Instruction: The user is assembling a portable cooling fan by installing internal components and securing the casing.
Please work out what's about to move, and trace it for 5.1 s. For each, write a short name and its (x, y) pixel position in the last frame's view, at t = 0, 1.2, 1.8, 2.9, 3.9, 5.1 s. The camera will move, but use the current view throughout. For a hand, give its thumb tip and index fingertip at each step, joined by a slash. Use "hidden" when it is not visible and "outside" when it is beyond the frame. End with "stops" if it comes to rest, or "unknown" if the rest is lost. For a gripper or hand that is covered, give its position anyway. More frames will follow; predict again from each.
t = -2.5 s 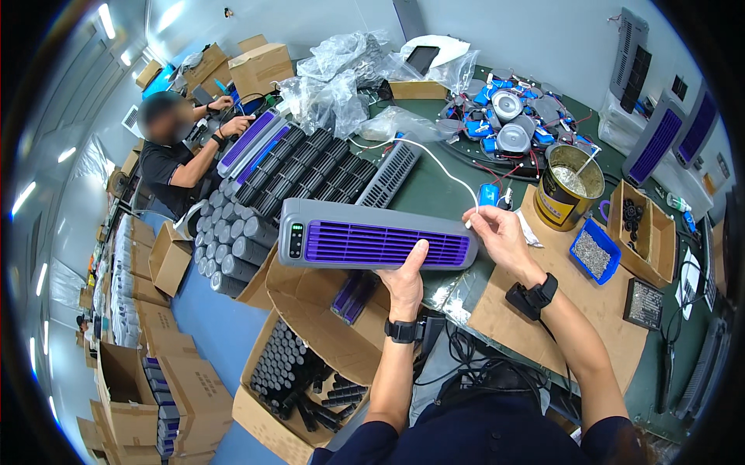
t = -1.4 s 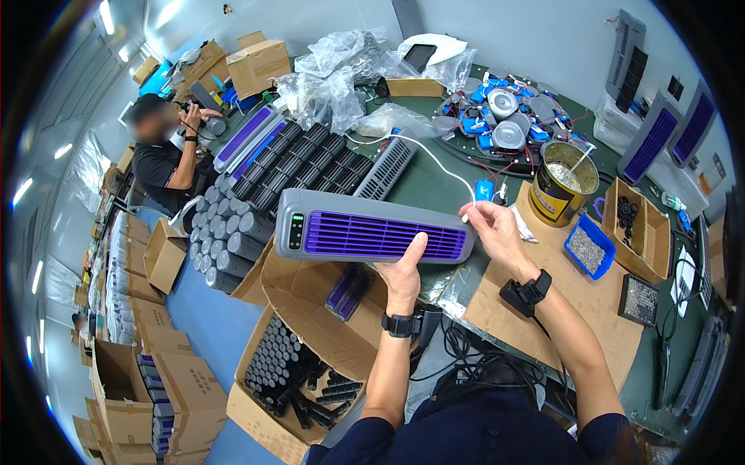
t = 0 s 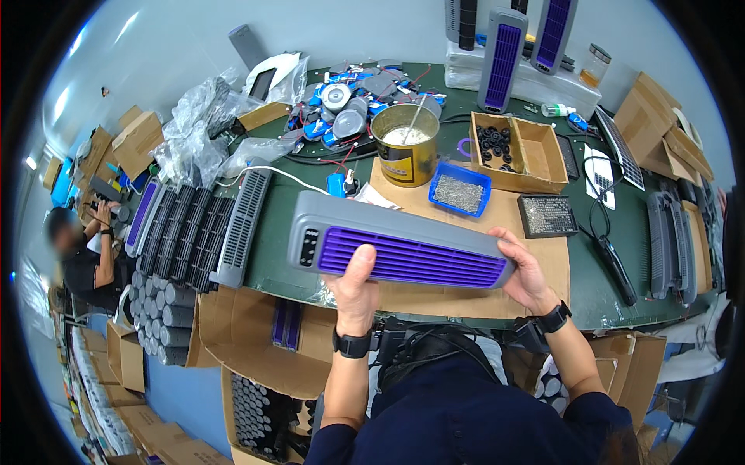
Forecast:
gray tower fan with purple grille: (404, 244) (415, 241) (414, 240) (473, 253) (480, 267) (480, 267)
left hand: (371, 249)/(340, 206) (397, 246)/(369, 214) (396, 245)/(367, 215) (421, 273)/(419, 248) (448, 194)/(441, 183) (403, 280)/(398, 272)
right hand: (501, 243)/(488, 232) (510, 242)/(498, 235) (510, 242)/(496, 235) (523, 283)/(522, 230) (467, 187)/(461, 182) (426, 222)/(409, 204)

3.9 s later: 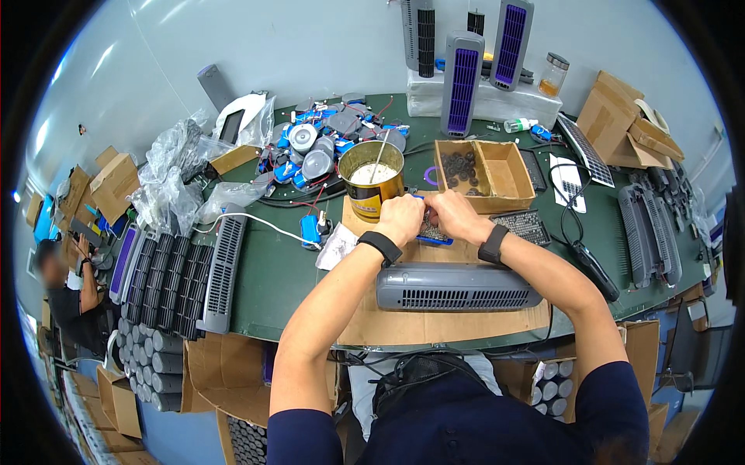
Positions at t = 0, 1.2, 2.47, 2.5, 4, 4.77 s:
left hand: (420, 224)/(412, 215) (384, 314)/(379, 307) (399, 311)/(389, 317) (396, 310)/(384, 313) (416, 230)/(414, 227) (431, 297)/(436, 289)
right hand: (437, 216)/(431, 212) (400, 256)/(382, 240) (402, 259)/(374, 246) (402, 259)/(374, 246) (457, 228)/(451, 224) (467, 258)/(450, 247)

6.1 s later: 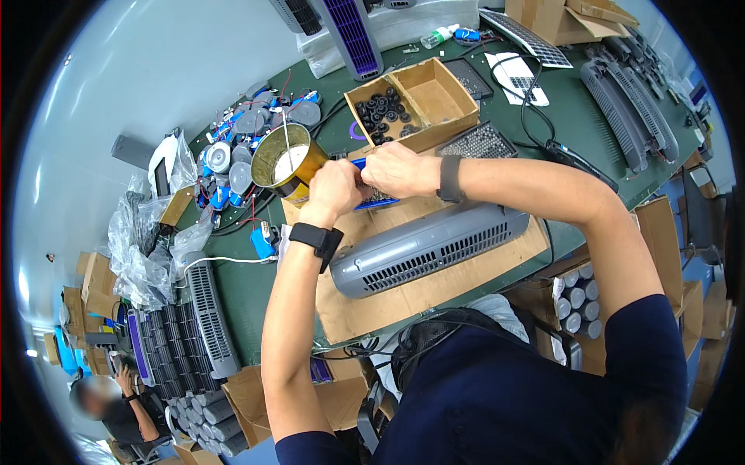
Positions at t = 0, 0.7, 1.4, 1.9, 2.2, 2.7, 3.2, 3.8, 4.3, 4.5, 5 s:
gray tower fan with purple grille: (431, 249) (431, 249) (431, 249) (431, 249) (431, 249) (431, 249) (426, 245) (429, 244) (432, 250) (432, 249) (445, 236)
black electric screwdriver: (582, 165) (582, 165) (582, 165) (582, 165) (582, 165) (582, 165) (599, 158) (588, 209) (567, 219) (566, 223) (552, 232)
left hand: (364, 191)/(357, 184) (348, 177)/(350, 174) (376, 157)/(377, 160) (470, 182)/(476, 175) (480, 188)/(487, 180) (481, 191)/(492, 183) (473, 250)/(488, 191) (474, 248)/(492, 188) (480, 233)/(492, 189) (482, 225)/(492, 188) (421, 264)/(428, 213)
right hand: (378, 181)/(382, 179) (508, 209)/(501, 205) (510, 237)/(521, 232) (518, 232)/(529, 226) (518, 235)/(531, 230) (540, 200)/(550, 191) (601, 159)/(582, 135) (646, 241)/(561, 180) (593, 241)/(539, 209) (605, 252)/(545, 212) (645, 249)/(536, 199)

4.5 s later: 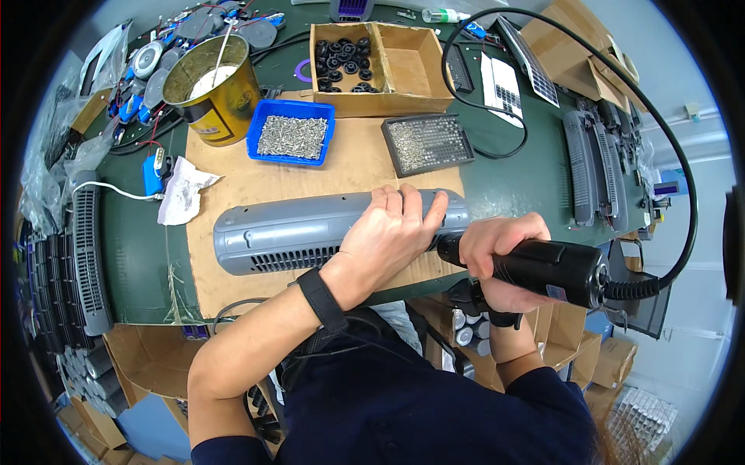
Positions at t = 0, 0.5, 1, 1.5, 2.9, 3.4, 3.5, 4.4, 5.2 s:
gray tower fan with purple grille: (342, 231) (364, 217) (373, 218) (368, 218) (344, 226) (341, 235) (341, 235) (357, 241) (365, 247)
black electric screwdriver: (526, 265) (519, 276) (462, 239) (449, 274) (482, 225) (510, 139) (503, 147) (497, 125) (411, 167)
left hand: (409, 223)/(436, 187) (325, 247)/(353, 191) (341, 251)/(367, 188) (340, 236)/(362, 194) (261, 271)/(267, 213) (343, 270)/(346, 208) (341, 270)/(344, 214) (303, 282)/(307, 217) (320, 283)/(324, 218)
right hand: (566, 316)/(504, 242) (613, 331)/(524, 238) (553, 283)/(426, 213) (500, 313)/(406, 239) (610, 283)/(433, 164) (587, 143)/(488, 101) (583, 158)/(483, 118) (607, 140)/(459, 71) (495, 171)/(359, 170)

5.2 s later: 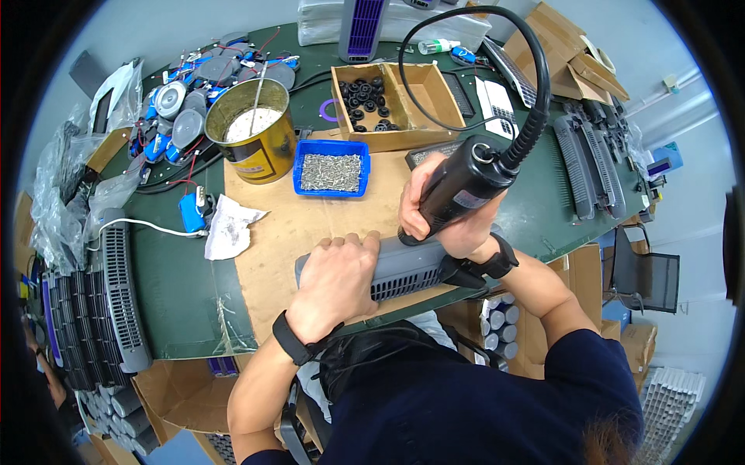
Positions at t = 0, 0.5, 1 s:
black electric screwdriver: (456, 189) (335, 159) (285, 219)
left hand: (368, 300)/(368, 241) (343, 306)/(307, 237) (335, 311)/(310, 266)
right hand: (518, 186)/(411, 196) (415, 117)/(286, 149) (319, 228)/(252, 217)

